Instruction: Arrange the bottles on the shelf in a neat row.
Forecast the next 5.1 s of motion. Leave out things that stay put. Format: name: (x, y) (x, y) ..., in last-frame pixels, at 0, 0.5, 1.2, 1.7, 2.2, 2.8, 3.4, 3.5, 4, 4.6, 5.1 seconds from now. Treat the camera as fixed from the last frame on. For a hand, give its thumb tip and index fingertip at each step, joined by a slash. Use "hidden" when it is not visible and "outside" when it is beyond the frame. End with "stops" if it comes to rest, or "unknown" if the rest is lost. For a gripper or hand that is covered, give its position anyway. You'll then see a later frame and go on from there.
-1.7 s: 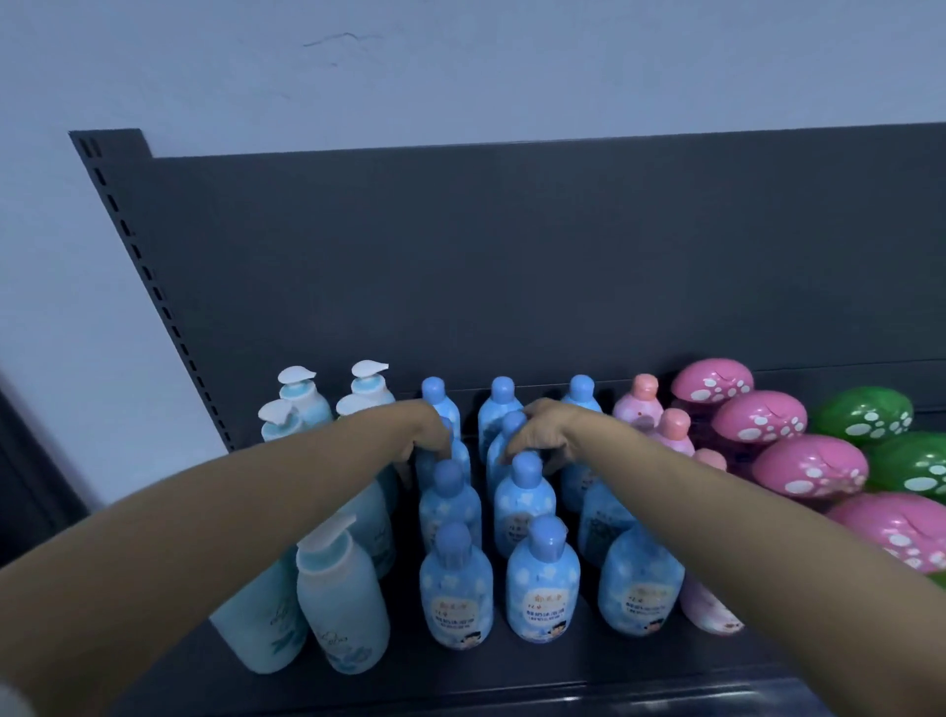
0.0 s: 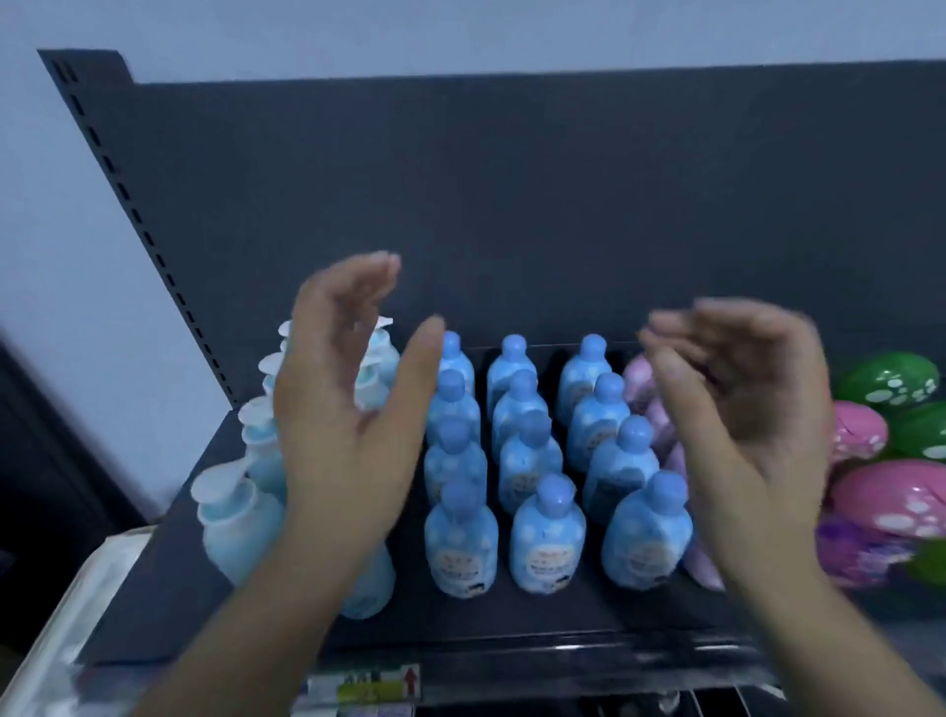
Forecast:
light teal pump bottle: (241, 532) (241, 532) (241, 532) (270, 554) (294, 558) stops
light teal pump bottle: (370, 579) (370, 579) (370, 579) (369, 545) (378, 555) stops
light teal pump bottle: (363, 462) (363, 462) (363, 462) (363, 462) (363, 462) (346, 459) (335, 461) stops
light teal pump bottle: (272, 378) (272, 378) (272, 378) (272, 378) (272, 378) (272, 378) (272, 378) (272, 378) (293, 393) (291, 391) (284, 391)
light teal pump bottle: (370, 390) (370, 390) (370, 390) (370, 390) (370, 390) (370, 390) (370, 390) (370, 390) (358, 393) (356, 394) (347, 391)
light teal pump bottle: (285, 336) (285, 336) (285, 336) (285, 336) (285, 336) (285, 336) (285, 336) (285, 336) (285, 336) (285, 336) (301, 350)

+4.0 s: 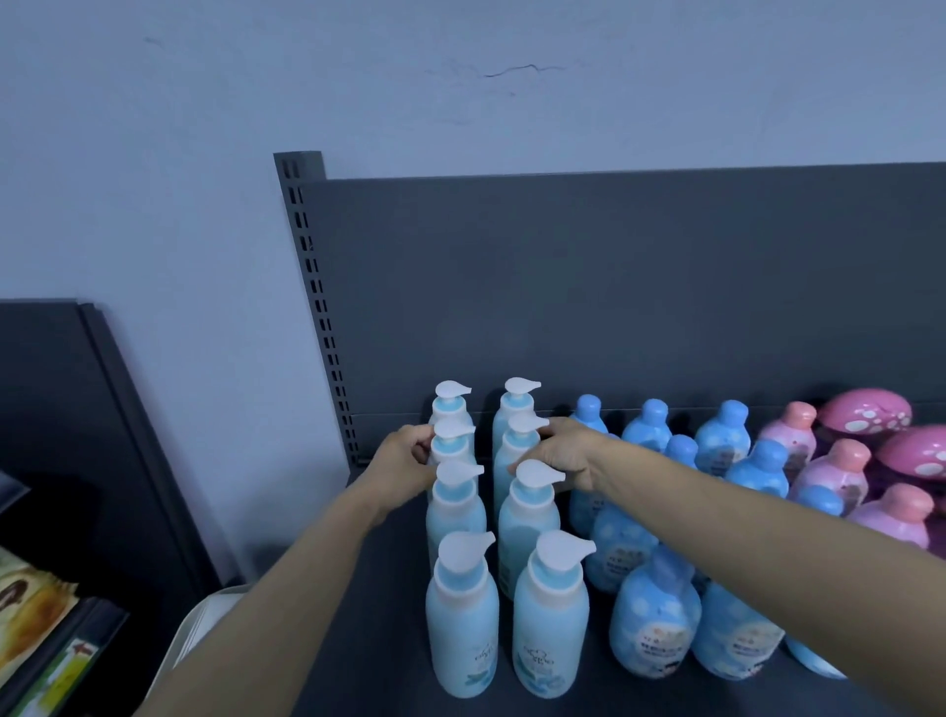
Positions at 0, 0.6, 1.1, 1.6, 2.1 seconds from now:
left hand: (457, 469)/(458, 450) (475, 464)/(461, 438) (448, 430)/(462, 396) (425, 424)/(420, 374) (515, 677)/(444, 582)
right hand: (513, 471)/(512, 443) (522, 471)/(510, 445) (528, 427)/(509, 400) (534, 379)/(525, 359) (520, 684)/(585, 589)

